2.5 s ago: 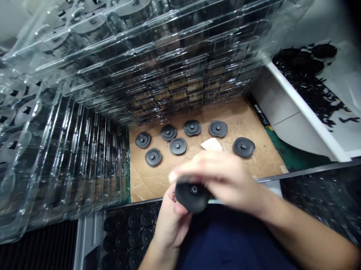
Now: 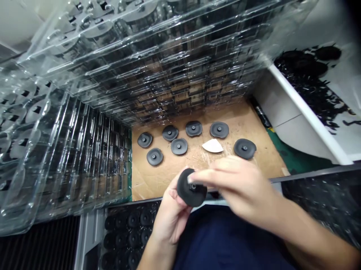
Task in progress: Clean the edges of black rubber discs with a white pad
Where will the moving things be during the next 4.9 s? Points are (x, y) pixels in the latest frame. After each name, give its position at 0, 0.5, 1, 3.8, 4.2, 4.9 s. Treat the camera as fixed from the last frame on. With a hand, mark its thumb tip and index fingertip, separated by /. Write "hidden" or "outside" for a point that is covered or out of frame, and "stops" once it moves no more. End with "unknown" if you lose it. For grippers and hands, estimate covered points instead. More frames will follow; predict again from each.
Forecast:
black rubber disc: (192, 187) (186, 177) (180, 183) (182, 185) (179, 185) (188, 193)
white wedge-shaped pad: (192, 180) (206, 183) (214, 182) (188, 169) (204, 171) (204, 206)
left hand: (189, 195)/(189, 168) (179, 184)/(183, 164) (176, 186)/(176, 165) (170, 196)/(174, 167) (174, 194)/(175, 165) (182, 206)/(184, 171)
right hand: (217, 188)/(191, 191) (210, 175)/(203, 173) (212, 178)/(203, 177) (195, 172)/(180, 169) (206, 172)/(198, 166) (210, 206)/(192, 203)

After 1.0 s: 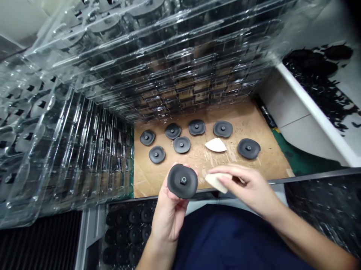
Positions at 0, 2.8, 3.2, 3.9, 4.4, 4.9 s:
black rubber disc: (183, 181) (185, 184) (182, 183) (192, 192) (187, 195) (191, 189)
white wedge-shaped pad: (217, 181) (191, 168) (207, 171) (209, 205) (205, 169) (196, 198)
left hand: (179, 184)/(178, 163) (173, 194)/(176, 165) (178, 193)/(178, 164) (186, 204)/(187, 170) (175, 203)/(186, 175) (187, 193)/(193, 170)
right hand: (215, 177)/(205, 176) (199, 170)/(184, 167) (209, 171)/(201, 165) (214, 205)/(195, 202) (209, 169)/(199, 163) (221, 192)/(195, 193)

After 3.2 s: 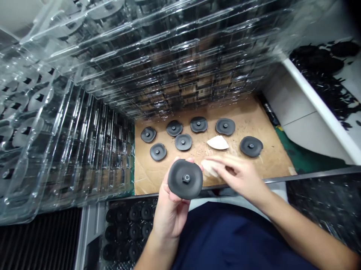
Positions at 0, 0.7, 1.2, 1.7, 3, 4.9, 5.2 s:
black rubber disc: (186, 179) (195, 188) (191, 191) (194, 185) (186, 187) (192, 184) (189, 180)
white wedge-shaped pad: (210, 167) (214, 202) (208, 165) (202, 194) (180, 172) (196, 156) (205, 169)
left hand: (181, 189)/(180, 160) (190, 201)/(190, 166) (179, 199)/(189, 172) (190, 189)/(195, 167) (196, 187)/(194, 166) (182, 190)/(187, 165) (177, 188)/(182, 163)
right hand: (212, 168)/(203, 162) (220, 202)/(200, 198) (212, 165)/(202, 160) (229, 189)/(201, 189) (197, 182)/(181, 174) (202, 163)/(188, 162) (206, 166)/(199, 164)

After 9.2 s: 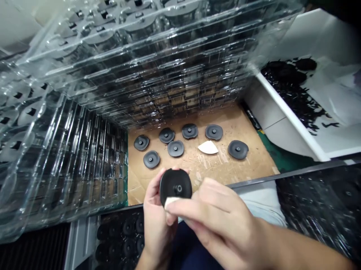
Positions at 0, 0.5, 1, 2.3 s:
black rubber disc: (176, 189) (187, 191) hidden (201, 192)
white wedge-shaped pad: (172, 203) (198, 179) (164, 198) (190, 166)
left hand: (186, 199)/(171, 170) (182, 207)/(175, 170) unknown
right hand: (187, 211)/(165, 200) (206, 191)/(187, 186) (189, 183)/(168, 188) (213, 189)/(205, 180)

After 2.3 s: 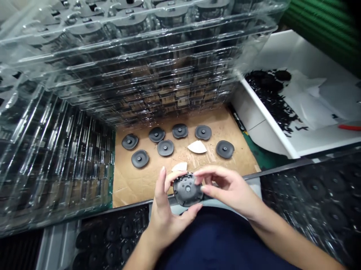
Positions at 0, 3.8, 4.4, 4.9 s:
black rubber disc: hidden (266, 73) (162, 187) (148, 186)
left hand: (194, 203)/(160, 169) (174, 173)/(179, 169) (152, 195)/(160, 173) (135, 193)/(145, 175)
right hand: (200, 187)/(193, 178) (244, 114)/(229, 74) (181, 172)/(176, 162) (176, 176)/(171, 170)

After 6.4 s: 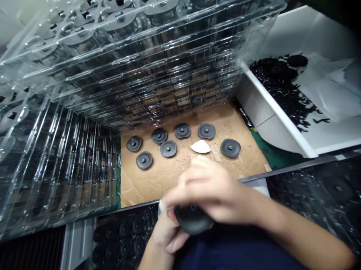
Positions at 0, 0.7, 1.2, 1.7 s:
white wedge-shaped pad: (162, 207) (188, 165) (164, 180) (189, 199)
black rubber disc: hidden (176, 184) (177, 188) (177, 193)
right hand: (183, 195)/(169, 199) (191, 170)/(185, 163) (184, 181)/(171, 171) (193, 200)/(178, 198)

